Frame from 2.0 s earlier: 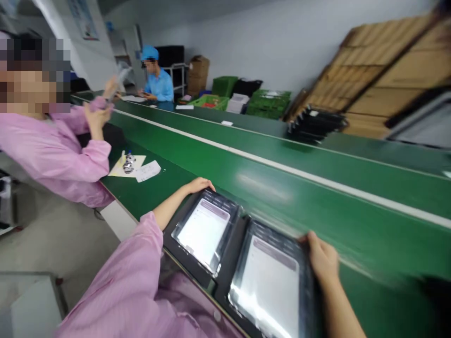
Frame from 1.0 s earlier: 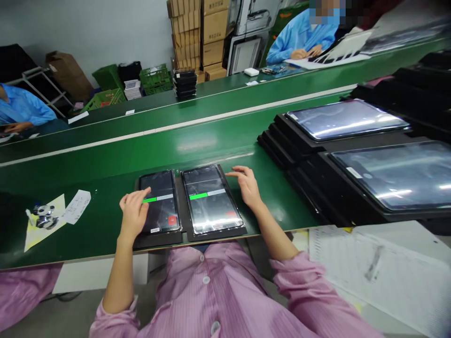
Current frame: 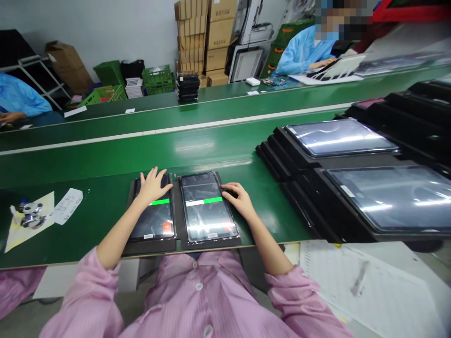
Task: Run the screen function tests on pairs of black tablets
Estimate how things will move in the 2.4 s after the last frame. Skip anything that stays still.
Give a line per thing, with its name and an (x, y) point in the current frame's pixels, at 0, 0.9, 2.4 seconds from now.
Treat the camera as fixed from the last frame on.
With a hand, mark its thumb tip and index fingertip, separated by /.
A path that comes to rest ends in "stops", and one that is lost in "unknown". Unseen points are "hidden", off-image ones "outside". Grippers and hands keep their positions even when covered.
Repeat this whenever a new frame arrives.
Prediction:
left hand: (169, 186)/(165, 174) (174, 183)/(168, 178) (133, 194)/(136, 178)

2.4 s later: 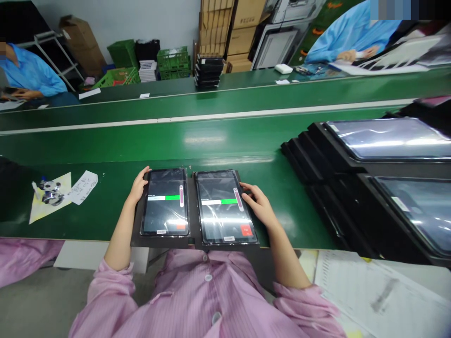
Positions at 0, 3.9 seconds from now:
left hand: (147, 182)/(150, 166) (143, 171)/(150, 168)
right hand: (242, 194)/(239, 185) outside

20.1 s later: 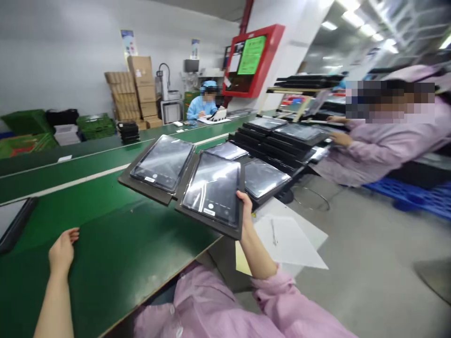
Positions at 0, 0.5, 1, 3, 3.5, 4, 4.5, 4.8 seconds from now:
black tray holding two tablets: hidden (245, 155) (232, 162) stops
black tray holding two tablets: (11, 223) (11, 223) (11, 223) (53, 220) (131, 234) (136, 251) (136, 249) (139, 247)
left hand: (67, 231)/(78, 230) (73, 232)/(82, 230) (73, 229)/(82, 229) (94, 229)/(85, 234) (145, 282)/(155, 281) (67, 311)/(60, 293) (48, 322)/(54, 295) (55, 313)/(61, 286)

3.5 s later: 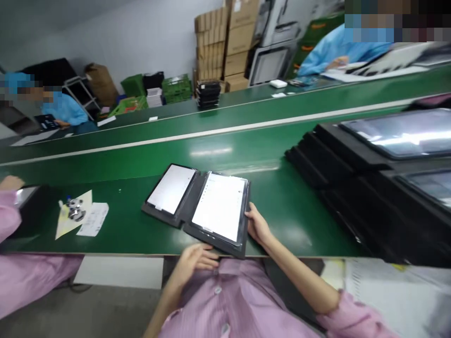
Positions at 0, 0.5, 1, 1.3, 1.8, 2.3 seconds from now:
black tray holding two tablets: (195, 201) (200, 218) (200, 217) (203, 216) stops
left hand: (204, 248)/(210, 249) (151, 231)/(148, 217) (143, 231)/(145, 216) (146, 228)/(148, 212) (162, 238)/(161, 221) (164, 234)/(159, 212)
right hand: (245, 213)/(241, 205) (246, 207)/(241, 200) (257, 226)/(246, 211) (275, 225)/(264, 209) (238, 237)/(235, 215) (249, 229)/(246, 209)

